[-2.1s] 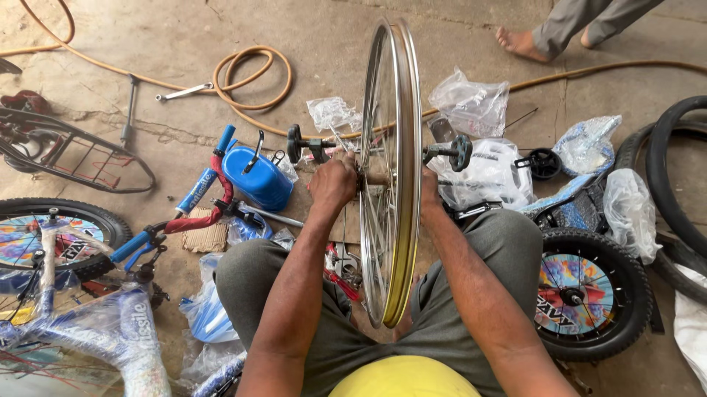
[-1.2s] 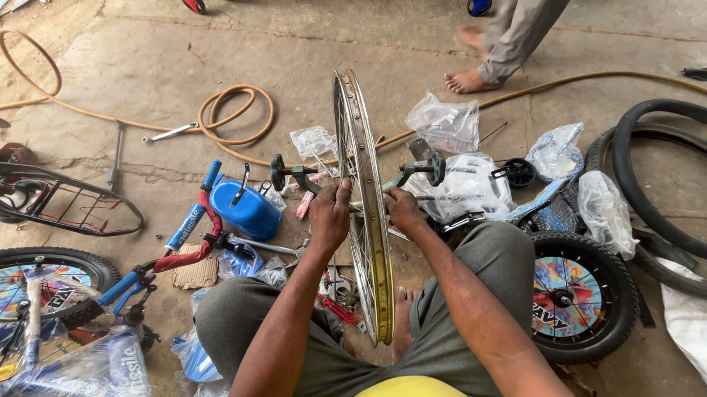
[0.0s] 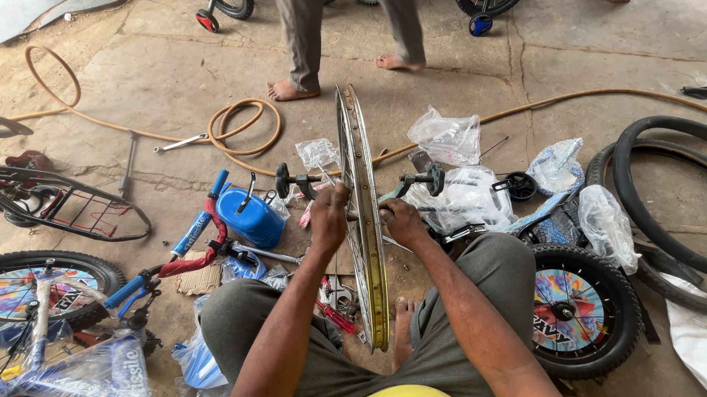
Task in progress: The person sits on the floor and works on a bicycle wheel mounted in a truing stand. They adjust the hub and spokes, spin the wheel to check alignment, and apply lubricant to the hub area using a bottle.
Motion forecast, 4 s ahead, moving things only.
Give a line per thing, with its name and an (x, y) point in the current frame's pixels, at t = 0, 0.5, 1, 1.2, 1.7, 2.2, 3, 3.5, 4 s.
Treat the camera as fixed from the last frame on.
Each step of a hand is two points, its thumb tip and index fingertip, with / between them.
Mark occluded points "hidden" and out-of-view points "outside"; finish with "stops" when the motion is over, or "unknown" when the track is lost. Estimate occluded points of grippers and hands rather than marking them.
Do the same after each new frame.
left hand: (340, 181)/(349, 197) (328, 201)/(322, 206) (329, 202)/(334, 215) (331, 200)/(334, 214) (337, 215)/(332, 213) (328, 205)/(324, 209) (319, 203)/(323, 219) (321, 204)/(322, 225) (320, 205)/(317, 217)
right hand: (381, 210)/(380, 206) (381, 212)/(380, 204) (376, 201)/(377, 214) (379, 200)/(377, 209) (382, 204)/(383, 210) (379, 207)/(376, 204) (382, 199)/(381, 206) stops

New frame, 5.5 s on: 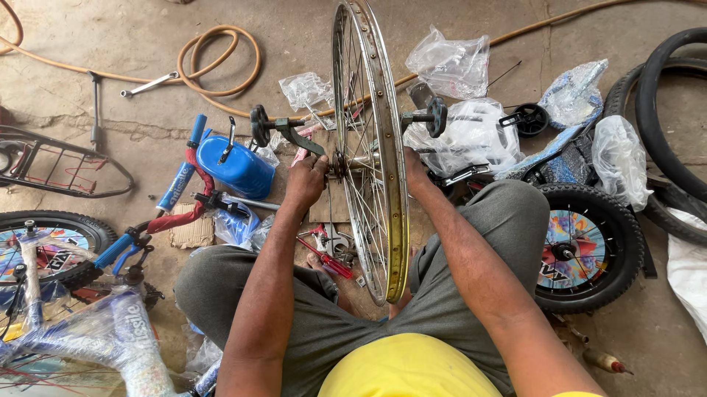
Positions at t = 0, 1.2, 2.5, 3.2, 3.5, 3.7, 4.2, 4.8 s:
left hand: (327, 152)/(324, 166) (350, 191)/(329, 166) (344, 190)/(328, 168) (347, 189)/(329, 165) stops
right hand: (380, 152)/(385, 155) (391, 141)/(393, 137) (384, 155)/(388, 154) (387, 146)/(388, 160) (385, 153)/(387, 153) (386, 155)/(389, 156) (406, 135)/(391, 160) (387, 141)/(390, 160)

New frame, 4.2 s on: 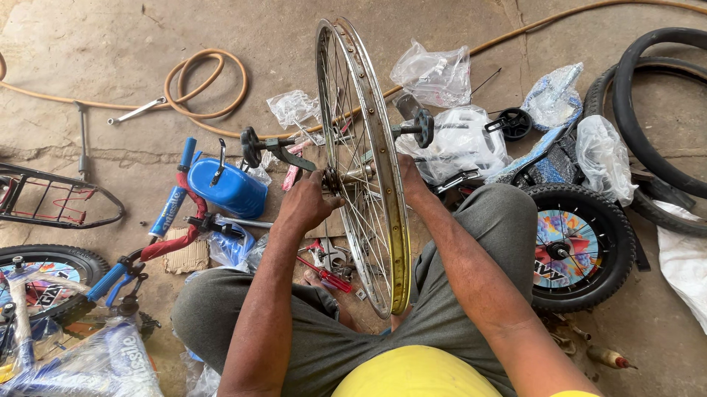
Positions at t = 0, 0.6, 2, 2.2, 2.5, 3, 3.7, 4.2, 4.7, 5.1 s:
silver spoked bicycle wheel with yellow rim strip: (362, 171) (363, 169) (346, 169) (345, 174) (348, 177) (338, 179) (324, 159) (316, 179) (327, 176) (345, 179)
left hand: (344, 204)/(321, 176) (343, 205)/(316, 172) (312, 165)/(318, 176) (311, 172)/(316, 170) (321, 181)/(318, 181) (312, 179)/(318, 180) (304, 169)/(307, 167) (298, 184)/(301, 183) (301, 174)/(306, 187) (304, 179)/(303, 183)
right hand: (393, 148)/(381, 173) (376, 155)/(380, 172) (367, 170)/(365, 162) (370, 176)/(370, 165) (372, 171)/(372, 173) (359, 193)/(355, 166) (357, 164)/(355, 166) (353, 164)/(358, 165) (360, 162)/(365, 173) (368, 166)/(369, 167)

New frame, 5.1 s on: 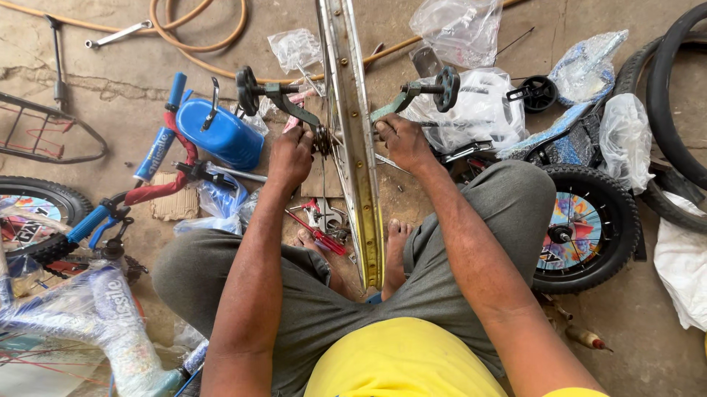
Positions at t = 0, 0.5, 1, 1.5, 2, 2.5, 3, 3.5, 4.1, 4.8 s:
silver spoked bicycle wheel with yellow rim strip: (352, 136) (365, 133) (370, 128) (383, 129) (366, 129) (358, 126) (355, 126) (352, 127) (352, 127) (361, 127)
left hand: (309, 131)/(308, 135) (310, 130)/(313, 137) (316, 127)/(316, 143) (322, 123)/(327, 146) (317, 129)/(313, 132) (313, 129)/(311, 135) (311, 122)/(313, 142) stops
right hand: (379, 125)/(380, 125) (383, 134)/(384, 132) (391, 139)/(393, 136) (385, 122)/(392, 123) (386, 130)/(391, 125) (385, 127)/(385, 125) (382, 128)/(383, 127) (382, 129)/(383, 128) (381, 127)/(382, 127) (380, 114)/(379, 125)

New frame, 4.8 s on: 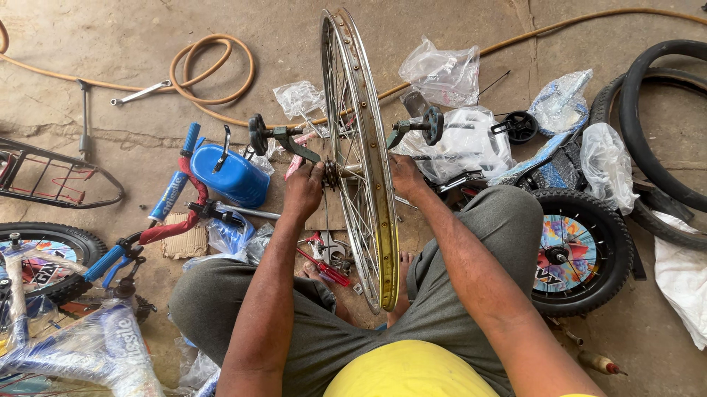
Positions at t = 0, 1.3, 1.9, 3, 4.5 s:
silver spoked bicycle wheel with yellow rim strip: (360, 164) (383, 166) (378, 164) (337, 169) (356, 168)
left hand: (319, 163)/(318, 180) (328, 169)/(325, 176) (327, 172)/(325, 175) (312, 178)/(314, 172) (313, 178)/(314, 170)
right hand: (376, 152)/(376, 162) (384, 161)/(379, 164) (381, 158)/(383, 164) (357, 163)/(360, 144) (370, 156)/(368, 164)

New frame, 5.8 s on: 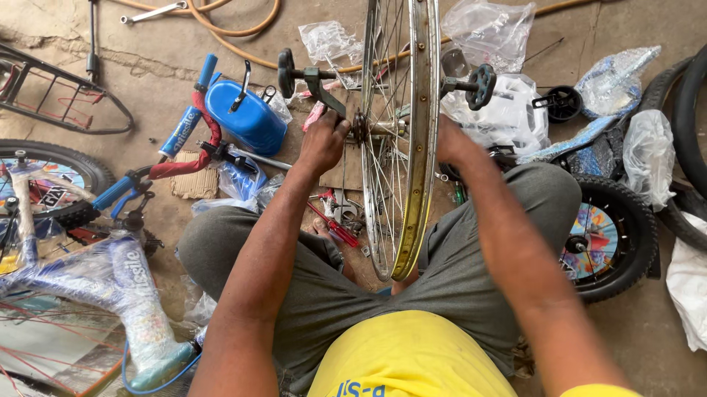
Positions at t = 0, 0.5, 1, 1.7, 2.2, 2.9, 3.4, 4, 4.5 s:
silver spoked bicycle wheel with yellow rim strip: (400, 126) (391, 129) (413, 127) (392, 131) (378, 129) (389, 131) (374, 127) (397, 129) (407, 128)
left hand: (348, 120)/(341, 120) (345, 111)/(341, 137) (355, 111)/(351, 133) (343, 116)/(344, 137) (343, 112)/(342, 135) (346, 118)/(349, 136) (338, 118)/(341, 133) (349, 117)/(344, 134) (351, 114)/(346, 139)

